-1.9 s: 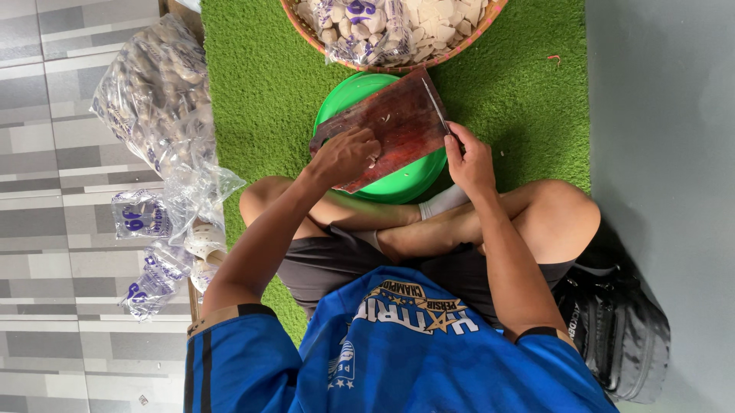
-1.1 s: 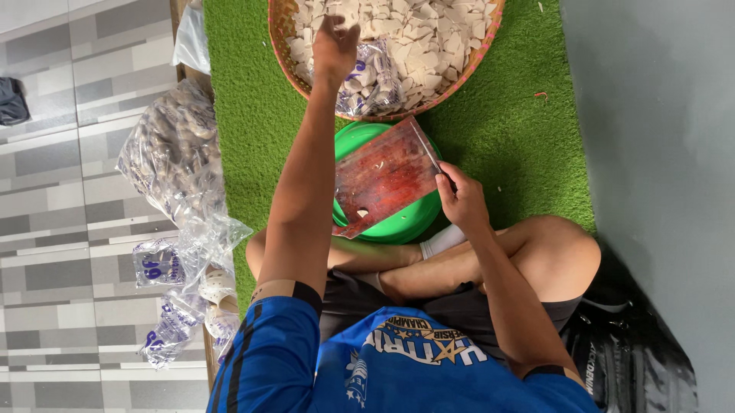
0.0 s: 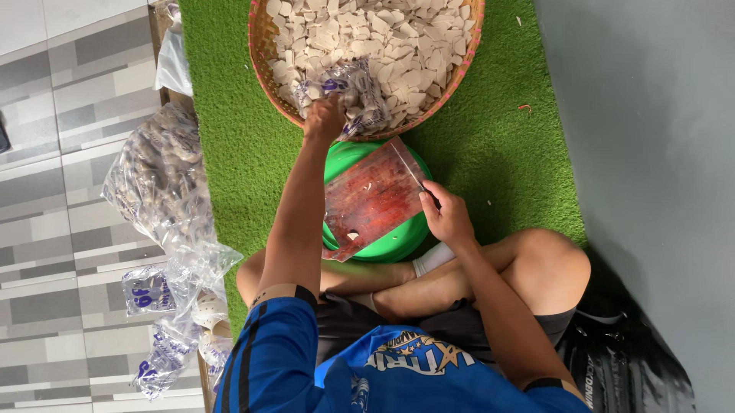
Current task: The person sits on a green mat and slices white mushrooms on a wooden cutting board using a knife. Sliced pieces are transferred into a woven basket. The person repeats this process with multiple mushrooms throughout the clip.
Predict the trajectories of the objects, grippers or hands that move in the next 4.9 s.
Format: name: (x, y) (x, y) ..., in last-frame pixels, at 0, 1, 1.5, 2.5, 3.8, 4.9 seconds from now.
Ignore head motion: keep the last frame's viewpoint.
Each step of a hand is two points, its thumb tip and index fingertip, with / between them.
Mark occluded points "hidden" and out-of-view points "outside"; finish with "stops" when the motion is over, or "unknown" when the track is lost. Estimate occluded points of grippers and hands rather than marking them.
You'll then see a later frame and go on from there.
kitchen knife with black handle: (420, 185) (395, 177) (387, 223) (389, 236) (387, 230) (370, 213)
whole white mushroom: (335, 106) (351, 215) (362, 211) stops
small clear plastic bag of mushrooms: (345, 98) (314, 129) stops
left hand: (337, 100)/(333, 100) (356, 220)/(341, 206) (367, 219)/(356, 205) (365, 211)/(356, 203) stops
right hand: (422, 193)/(424, 181) (402, 190)/(396, 173) (396, 240)/(393, 225) (396, 251)/(393, 237) (396, 243)/(393, 230) (384, 227)/(382, 215)

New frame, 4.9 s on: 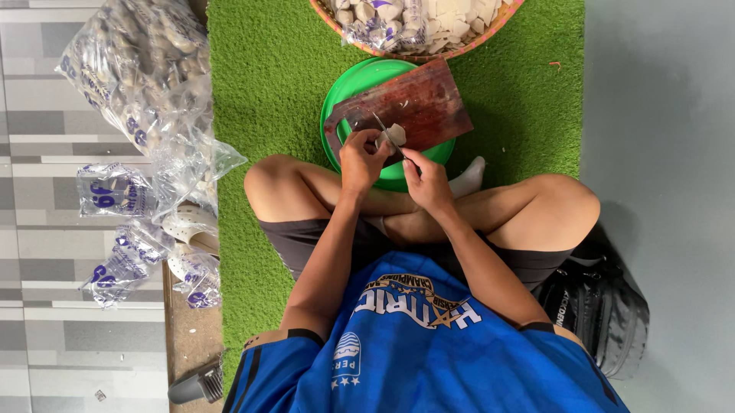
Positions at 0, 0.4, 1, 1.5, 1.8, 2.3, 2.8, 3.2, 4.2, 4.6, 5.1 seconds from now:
kitchen knife with black handle: (394, 142) (399, 151) (411, 167) (392, 136) (410, 165) (385, 135) (407, 164) (381, 131) (389, 141) (408, 145) (412, 169)
right hand: (405, 159)/(404, 147) (409, 167)/(407, 156) (418, 180)/(415, 168) (404, 153)/(403, 141) (418, 179)/(416, 168) (398, 151)/(396, 140) (416, 178)/(414, 168) (395, 148)/(393, 138) (401, 156)/(399, 146) (418, 159)/(416, 149) (420, 184)/(419, 172)

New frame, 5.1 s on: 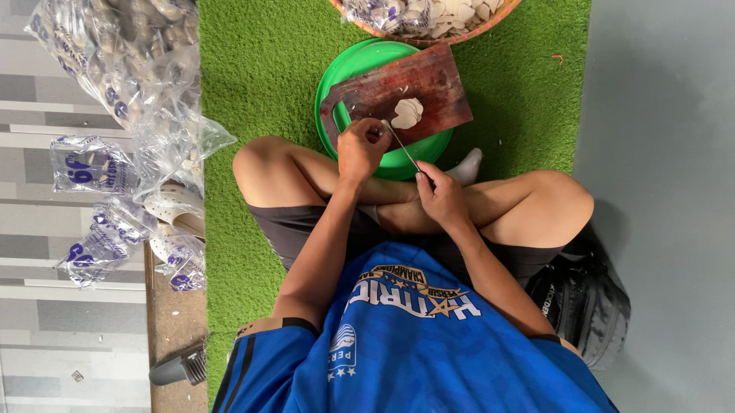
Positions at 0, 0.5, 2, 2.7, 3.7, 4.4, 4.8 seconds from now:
kitchen knife with black handle: (410, 157) (399, 140) (401, 139) (391, 132) (387, 122) (383, 128) (407, 152)
right hand: (417, 173)/(416, 160) (409, 156)/(407, 144) (407, 152)/(405, 141) (405, 151)/(403, 140) (399, 140)/(396, 129) (397, 143)/(394, 132) (414, 164)/(410, 153)

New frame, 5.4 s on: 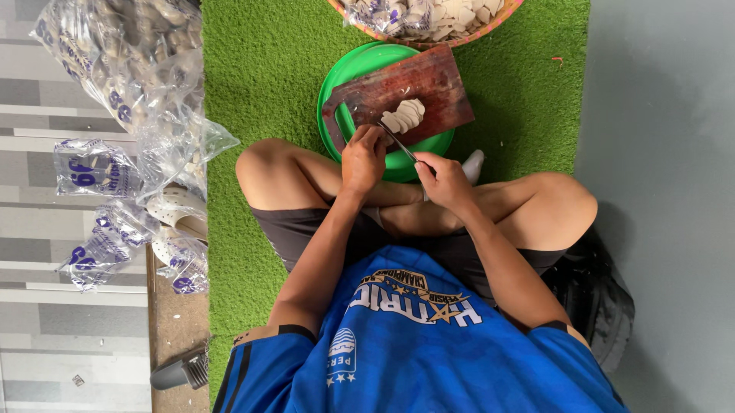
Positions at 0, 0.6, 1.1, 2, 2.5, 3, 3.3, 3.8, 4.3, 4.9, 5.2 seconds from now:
kitchen knife with black handle: (408, 151) (405, 148) (395, 138) (403, 146) (407, 149) (399, 143) (409, 150) (397, 143) (394, 140) (435, 110) (458, 107)
left hand: (383, 140)/(384, 133) (383, 141)/(384, 133) (382, 142)/(384, 136) (382, 142)/(383, 137) (383, 142)/(382, 139) (382, 144)/(383, 141) (382, 144)/(383, 140) (381, 145)/(382, 141) (380, 143)/(381, 140) (386, 124)/(406, 88) (390, 116)/(412, 99)
right hand: (416, 163)/(413, 152) (415, 159)/(412, 149) (407, 150)/(404, 139) (411, 156)/(407, 147) (417, 158)/(412, 150) (409, 153)/(404, 143) (418, 159)/(413, 150) (409, 153)/(404, 145) (406, 152)/(402, 143) (442, 125)/(439, 119) (461, 121)/(454, 120)

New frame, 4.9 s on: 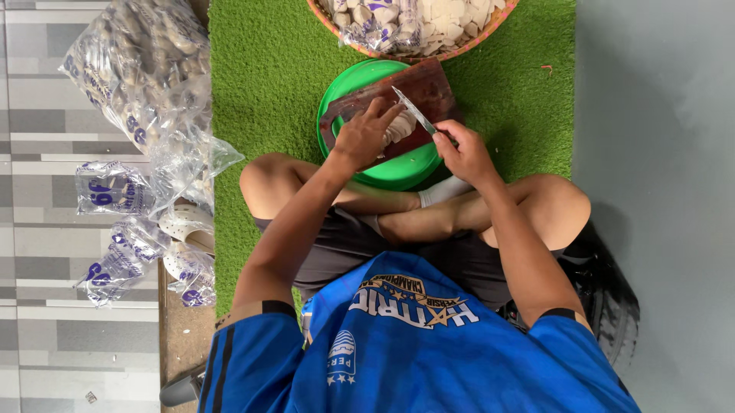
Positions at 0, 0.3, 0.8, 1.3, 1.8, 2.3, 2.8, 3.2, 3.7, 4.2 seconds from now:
kitchen knife with black handle: (425, 122) (448, 119) (443, 121) (445, 122) (444, 118) (441, 118) (440, 117) (458, 131) (428, 107) (439, 121)
pile of white mushroom slices: (397, 126) (398, 123) (388, 121) outside hidden hidden hidden hidden hidden hidden
whole white mushroom: hidden hidden hidden hidden hidden hidden hidden hidden (389, 21) (340, 113)
small clear plastic bag of mushrooms: (378, 24) (378, 24) (378, 24) (378, 24) (378, 20) (374, 22) (370, 23) (370, 26) outside outside
left hand: (383, 139)/(399, 104) (387, 131)/(407, 115) (388, 134)/(384, 123) outside outside/(366, 16) (336, 20)/(345, 9) (341, 21)/(335, 17) (344, 20)/(333, 6) (400, 36)/(389, 8) (359, 121)/(345, 94)
right hand: (434, 137)/(431, 131) (454, 133)/(447, 132) (446, 139)/(442, 133) (446, 135)/(447, 128) (442, 132)/(444, 125) (441, 132)/(442, 125) (439, 131)/(439, 125) (470, 139)/(466, 126) (446, 122)/(434, 103) (611, 166)/(619, 150)

